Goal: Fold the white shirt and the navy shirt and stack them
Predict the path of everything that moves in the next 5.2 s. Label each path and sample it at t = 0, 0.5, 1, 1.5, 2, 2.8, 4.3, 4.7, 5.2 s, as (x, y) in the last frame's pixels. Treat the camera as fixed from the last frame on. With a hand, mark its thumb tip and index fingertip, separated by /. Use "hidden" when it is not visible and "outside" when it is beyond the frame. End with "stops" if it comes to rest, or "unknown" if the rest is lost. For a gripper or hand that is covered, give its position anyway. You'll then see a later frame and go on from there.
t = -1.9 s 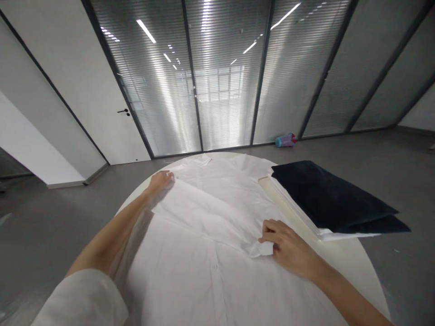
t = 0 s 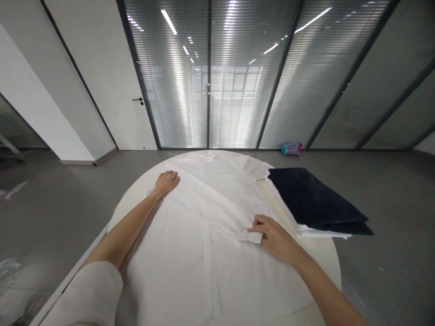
white button-up shirt: (209, 230) (209, 228) (212, 225) (209, 223) (207, 224) (207, 225) (194, 223) stops
left hand: (178, 177)/(177, 174) (179, 178)/(178, 174) (177, 178)/(176, 174) (181, 177)/(180, 171) (192, 181)/(192, 173) unknown
right hand: (267, 236)/(245, 234) (269, 236)/(247, 232) (269, 227)/(253, 228) (262, 235)/(248, 233) (267, 234)/(254, 234) (229, 221)/(231, 204) (248, 169)/(252, 166) (256, 168)/(255, 167) (206, 171)/(208, 168)

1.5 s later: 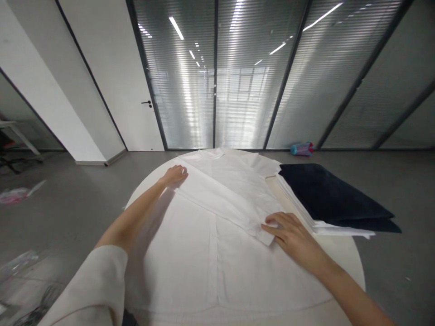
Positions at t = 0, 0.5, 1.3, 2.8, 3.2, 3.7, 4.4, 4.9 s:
white button-up shirt: (217, 220) (215, 220) (216, 222) (202, 220) (203, 219) (203, 219) (202, 221) (201, 229)
left hand: (189, 174)/(188, 169) (201, 178)/(200, 171) unknown
right hand: (274, 231)/(259, 230) (280, 231)/(265, 231) (239, 218)/(240, 201) (257, 166)/(261, 163) (265, 165)/(264, 165) (215, 167)/(216, 165) (229, 153)/(228, 151) (192, 224)/(189, 219)

